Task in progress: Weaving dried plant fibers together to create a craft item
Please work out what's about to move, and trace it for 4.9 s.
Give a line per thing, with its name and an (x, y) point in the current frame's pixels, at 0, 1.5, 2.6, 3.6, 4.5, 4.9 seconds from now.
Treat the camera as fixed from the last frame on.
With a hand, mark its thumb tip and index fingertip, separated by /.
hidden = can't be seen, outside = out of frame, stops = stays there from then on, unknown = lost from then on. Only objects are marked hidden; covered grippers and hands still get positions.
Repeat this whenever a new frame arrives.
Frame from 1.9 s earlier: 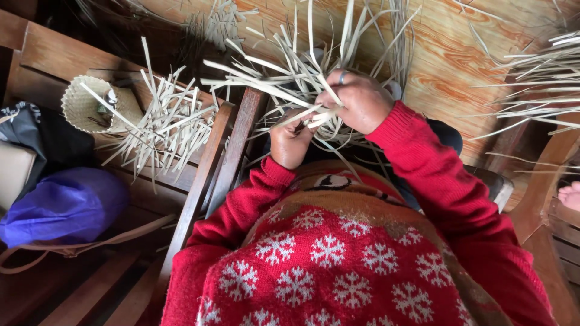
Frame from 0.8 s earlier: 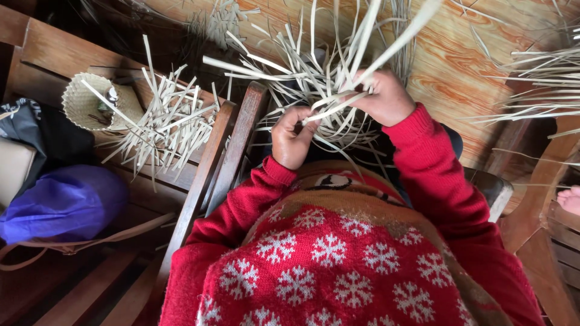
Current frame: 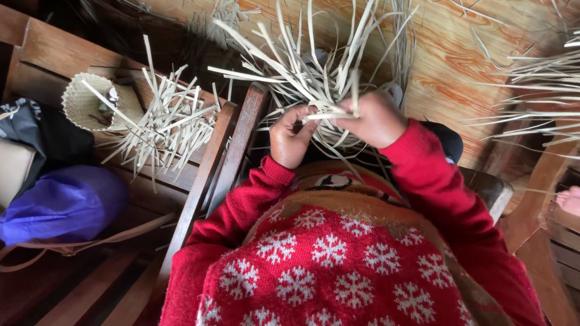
partly woven straw basket with loose fiber strips: (324, 100) (325, 111) (327, 112) (328, 102) (333, 109) (337, 110)
left hand: (321, 118)/(315, 110) (320, 128)/(312, 127) (321, 127)/(311, 124) (336, 130)/(332, 130) (321, 125)/(320, 128) (322, 124)/(323, 122)
right hand: (333, 123)/(336, 118) (341, 134)/(340, 126) (332, 142)/(336, 137) (331, 123)/(335, 121) (333, 147)/(344, 144) (336, 147)/(344, 141)

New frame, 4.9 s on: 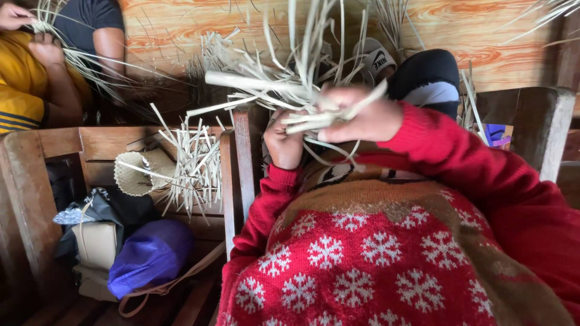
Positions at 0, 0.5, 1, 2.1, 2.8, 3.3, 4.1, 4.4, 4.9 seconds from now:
left hand: (306, 115)/(305, 114) (301, 113)/(299, 115) (314, 118)/(309, 117) (315, 112)/(311, 110) (309, 112)/(306, 108) (321, 114)/(314, 108) (311, 114)/(314, 113) (296, 101)/(299, 98) (300, 109)/(297, 102)
right hand: (319, 133)/(324, 125) (324, 121)/(336, 108) (315, 114)/(311, 107) (323, 111)/(332, 110) (330, 128)/(331, 120) (308, 102)/(315, 98) (327, 129)/(334, 129) (323, 91)/(329, 92) (311, 119)/(322, 113)

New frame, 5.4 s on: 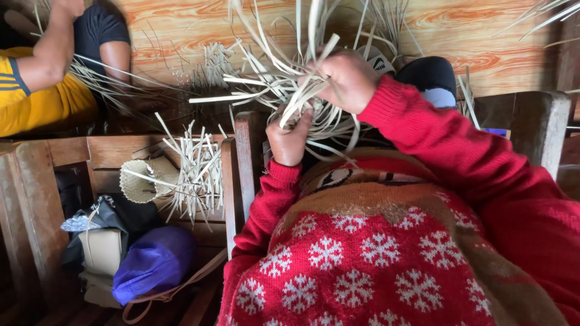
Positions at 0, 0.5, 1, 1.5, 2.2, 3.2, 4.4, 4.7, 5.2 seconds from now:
partly woven straw basket with loose fiber strips: (301, 92) (305, 94) (311, 96) (304, 101) (297, 102) (292, 109) (290, 110) (294, 109) (286, 105)
left hand: (311, 110)/(309, 102) (310, 109)/(304, 103) (320, 106)/(310, 98) (288, 95)/(288, 92) (288, 108)/(282, 96) (173, 68)/(166, 67) (273, 101)/(274, 105) (287, 106)/(286, 98) (311, 129)/(300, 110)
right hand: (304, 90)/(307, 83) (320, 105)/(325, 104) (324, 125)/(331, 125) (317, 114)/(322, 112) (308, 125)/(305, 100) (342, 136)/(344, 141) (306, 129)/(315, 129) (315, 124)/(321, 120) (289, 117)/(284, 117)

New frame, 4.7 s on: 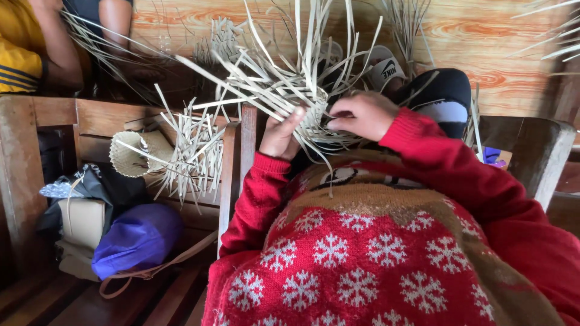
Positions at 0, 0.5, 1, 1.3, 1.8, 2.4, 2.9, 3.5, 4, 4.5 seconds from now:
partly woven straw basket with loose fiber strips: (308, 105) (301, 99) (304, 99) (306, 91) (305, 94) (292, 95) (305, 95) (318, 97) (317, 98) (311, 100)
left hand: (303, 101)/(302, 93) (322, 128)/(314, 106) (317, 168)/(321, 165) (292, 104)/(295, 102) (157, 123)/(162, 112) (279, 110)/(283, 105) (119, 93)/(112, 82) (324, 124)/(319, 106) (328, 106)/(318, 101) (323, 103)/(312, 100)
right hand: (327, 123)/(332, 120) (303, 113)/(298, 112) (298, 115)/(301, 113) (305, 111)/(308, 114) (309, 111)/(313, 113) (299, 114)/(295, 94) (299, 122)/(302, 128) (318, 136)/(327, 123) (317, 144)/(320, 143) (328, 118)/(322, 117)

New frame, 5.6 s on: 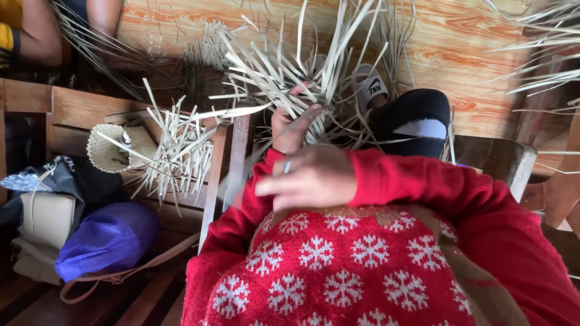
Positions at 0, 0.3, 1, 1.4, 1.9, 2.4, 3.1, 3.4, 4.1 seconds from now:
partly woven straw basket with loose fiber strips: (313, 98) (307, 102) (301, 106) (306, 113) (303, 108) (301, 108) (302, 110) (303, 109) (312, 110)
left hand: (324, 107)/(309, 83) (299, 99)/(297, 85) (301, 133)/(285, 124) (302, 132)/(302, 133) (308, 137)/(309, 142) (309, 138)/(310, 141) (313, 141)/(317, 140) (304, 137)/(310, 137) (311, 133)/(308, 148)
right hand: (273, 196)/(259, 185) (321, 101)/(314, 100) (314, 113)/(312, 112) (321, 105)/(310, 81) (312, 121)/(296, 83) (313, 123)/(296, 91) (314, 131)/(295, 99) (314, 128)/(296, 95) (329, 92)/(326, 89)

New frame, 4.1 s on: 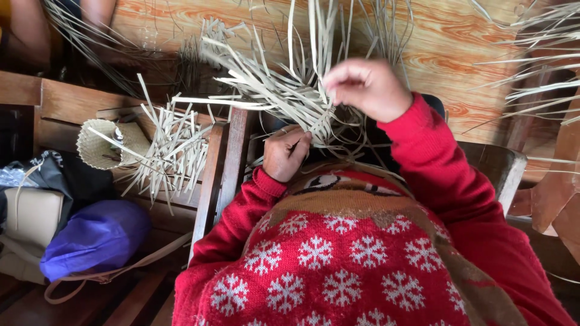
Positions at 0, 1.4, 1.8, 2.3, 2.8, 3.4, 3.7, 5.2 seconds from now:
left hand: (309, 133)/(305, 147) (314, 134)/(314, 145) (319, 142)/(316, 153) (310, 134)/(311, 147) (308, 132)/(310, 141) (311, 132)/(315, 134) (309, 126)/(310, 120) (322, 135)/(318, 136)
right hand: (328, 91)/(325, 88) (313, 130)/(314, 128) (311, 133)/(320, 131) (317, 142)/(317, 141) (320, 143)/(324, 136) (321, 140)/(323, 141) (323, 139)/(323, 136) (323, 128)/(314, 121)

